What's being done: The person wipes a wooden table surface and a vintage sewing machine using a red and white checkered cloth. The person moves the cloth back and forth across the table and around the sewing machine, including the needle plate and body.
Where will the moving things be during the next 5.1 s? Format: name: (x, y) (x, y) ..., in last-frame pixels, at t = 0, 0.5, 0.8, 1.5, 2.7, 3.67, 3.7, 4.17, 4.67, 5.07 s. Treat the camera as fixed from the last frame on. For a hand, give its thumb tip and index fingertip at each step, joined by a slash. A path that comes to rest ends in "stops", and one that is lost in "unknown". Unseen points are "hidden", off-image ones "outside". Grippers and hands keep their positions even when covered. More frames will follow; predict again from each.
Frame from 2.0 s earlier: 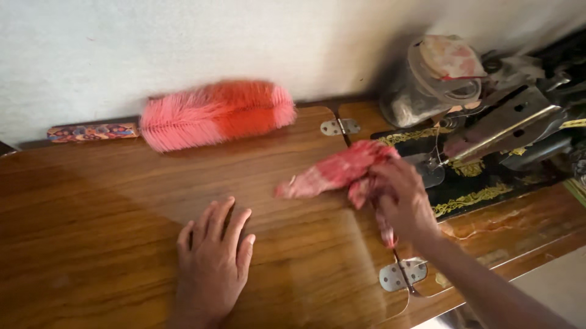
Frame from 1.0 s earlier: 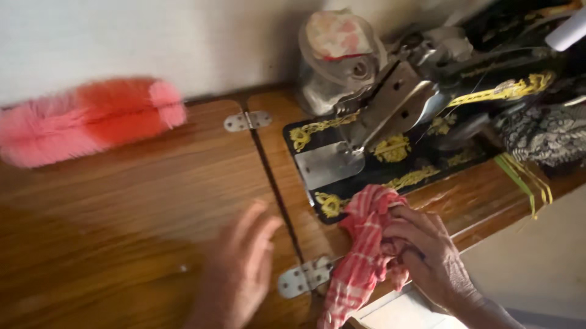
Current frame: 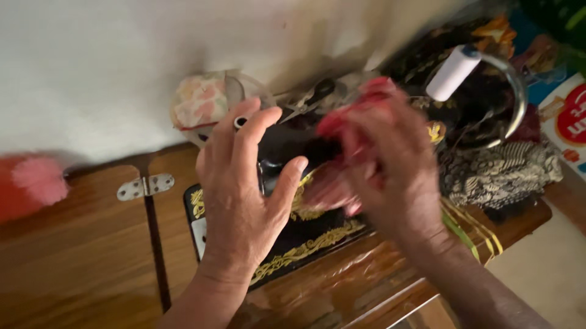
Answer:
red and white checkered cloth: (353, 142) (385, 135) (359, 148) (380, 100) (381, 223) (362, 233) (358, 232) (371, 232) stops
white thread spool: (453, 73) (453, 73) (453, 73) (453, 73) (453, 73) (453, 73) (453, 73) (461, 72) outside (572, 87)
left hand: (303, 157)/(272, 111) (312, 161)/(258, 99) (309, 163)/(249, 98) (290, 182)/(234, 118) (362, 153)/(366, 123) (417, 125)/(428, 98) (418, 125)/(429, 98) (416, 130)/(425, 111) outside (530, 176)/(533, 189)
right hand: (350, 155)/(347, 110) (381, 144)/(387, 106) (352, 154)/(351, 130) (357, 129)/(431, 63) (391, 237)/(392, 202) (373, 230)/(374, 200) (368, 232)/(366, 202) (444, 74)/(462, 39) outside outside

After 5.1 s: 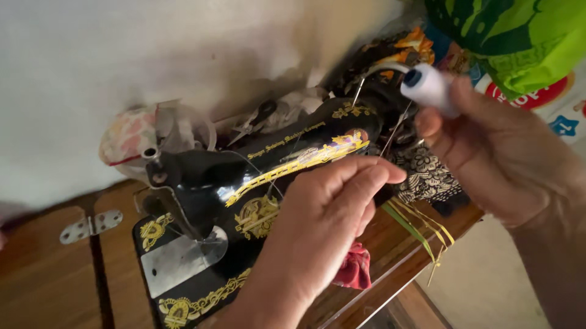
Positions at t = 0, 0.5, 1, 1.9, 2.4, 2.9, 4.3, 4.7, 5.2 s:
red and white checkered cloth: (353, 269) (353, 269) (353, 269) (353, 269) (353, 269) (353, 269) (310, 220) (335, 206) (368, 148)
white thread spool: (430, 90) (428, 153) (425, 229) (374, 147) (373, 64) (358, 59) (357, 90) stops
left hand: (387, 177)/(404, 186) (432, 215)/(450, 235) (354, 158)/(364, 182) (361, 107)/(359, 117) (363, 80)/(363, 50) (356, 55)/(353, 40) (305, 139)/(305, 118) (297, 151)/(299, 129) (296, 153)/(300, 132)
right hand: (471, 75)/(445, 82) (411, 203)/(399, 176) (456, 194)/(427, 190) (380, 120)/(370, 133) (360, 64)/(367, 49) (347, 53)/(348, 49) (293, 272)/(293, 261) (355, 237)/(363, 207) (353, 174)/(375, 152)

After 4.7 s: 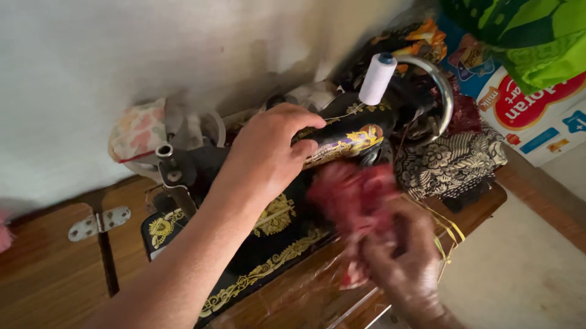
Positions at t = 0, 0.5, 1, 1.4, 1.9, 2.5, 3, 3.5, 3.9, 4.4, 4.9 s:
red and white checkered cloth: (357, 206) (398, 145) (428, 152) (449, 112) (452, 121) (445, 172) (318, 237) (272, 216) (267, 213) (266, 226) (254, 300)
left hand: (316, 147)/(318, 125) (315, 150)/(319, 128) (316, 148)/(318, 125) (315, 149)/(318, 127) (314, 147)/(317, 128) (312, 149)/(315, 128) (318, 154)/(330, 140) (251, 322)/(259, 314) (241, 326)/(248, 313) outside/(253, 313) (211, 312)/(222, 297)
right hand: (373, 236)/(383, 206) (372, 172)/(396, 149) (434, 175)/(439, 152) (450, 125)/(457, 100) (461, 119)/(477, 95) (439, 182)/(442, 169) (294, 266)/(282, 242) (275, 230)/(264, 228) (261, 217)/(254, 214) (264, 244)/(253, 237) (263, 323)/(252, 297)

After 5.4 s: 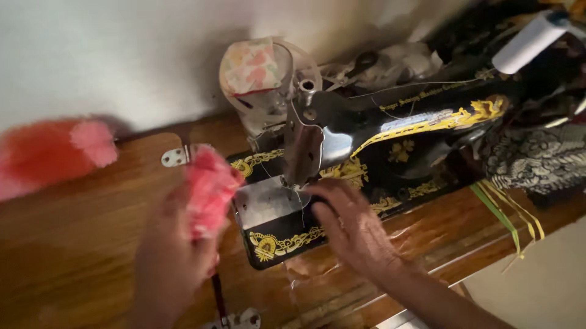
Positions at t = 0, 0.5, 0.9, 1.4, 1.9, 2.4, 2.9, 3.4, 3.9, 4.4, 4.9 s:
red and white checkered cloth: (209, 194) (224, 130) (240, 157) (247, 176) (273, 240) (352, 236) (414, 219) (438, 218) (441, 213) (460, 218) (464, 220)
left hand: (220, 225)/(204, 194) (232, 159)/(233, 147) (218, 199)/(235, 165) (226, 218)/(238, 188) (285, 267)/(288, 238) (273, 266)/(264, 237) (277, 266)/(267, 237) stops
right hand: (315, 213)/(308, 192) (330, 216)/(327, 198) (329, 216)/(326, 198) (330, 218)/(327, 200) (339, 227)/(334, 202) (351, 272)/(347, 259) (420, 254)/(413, 240) (424, 239)/(418, 231) (434, 238)/(434, 226) (448, 242)/(442, 228) (457, 233)/(448, 226)

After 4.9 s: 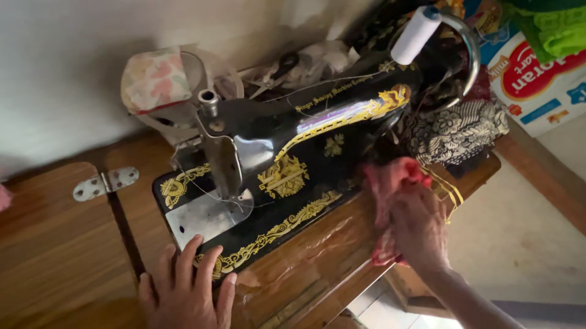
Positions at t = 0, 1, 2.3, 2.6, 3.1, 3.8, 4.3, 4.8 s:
red and white checkered cloth: (392, 194) (201, 246) (247, 257) (167, 204) (140, 263) (173, 270) (59, 305) (200, 236)
left hand: (231, 277)/(213, 249) (210, 258)/(201, 232) (231, 289)/(228, 256) (177, 224)/(172, 197) (143, 249)/(158, 236) (204, 267)/(198, 250) (189, 269)/(178, 232) (231, 203)/(223, 178)
right hand: (388, 207)/(381, 202) (330, 232)/(329, 216) (323, 235)/(320, 218) (322, 235)/(318, 220) (320, 235)/(316, 220) (321, 235)/(319, 220) (322, 235)/(322, 212) (299, 259)/(299, 202)

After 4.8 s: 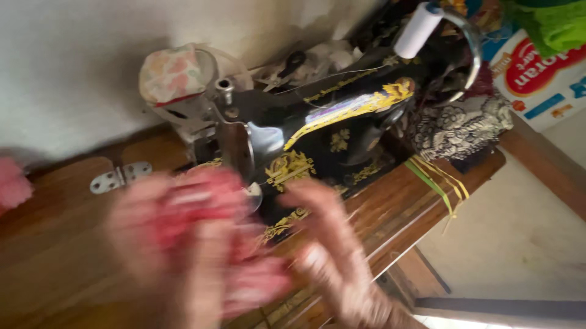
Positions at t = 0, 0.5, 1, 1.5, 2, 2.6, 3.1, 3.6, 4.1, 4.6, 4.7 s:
red and white checkered cloth: (211, 228) (378, 212) (371, 205) (483, 157) (501, 148) (532, 140) (411, 165) (341, 235) (238, 295) (205, 264) (199, 258)
left hand: (239, 197)/(231, 173) (308, 273)/(311, 236) (303, 276)/(304, 247) (346, 239)/(340, 231) (421, 208)/(410, 187) (416, 205)/(409, 191) (327, 250)/(325, 236) (215, 304)/(209, 287) (189, 303)/(185, 277) (189, 317)/(170, 291) (190, 318)/(168, 293)
right hand: (307, 241)/(305, 189) (386, 217)/(394, 186) (365, 217)/(351, 208) (484, 167)/(484, 151) (498, 154)/(500, 140) (527, 137)/(513, 130) (409, 179)/(399, 158) (340, 258)/(322, 237) (257, 327)/(226, 323) (209, 301)/(175, 271) (208, 288)/(172, 268)

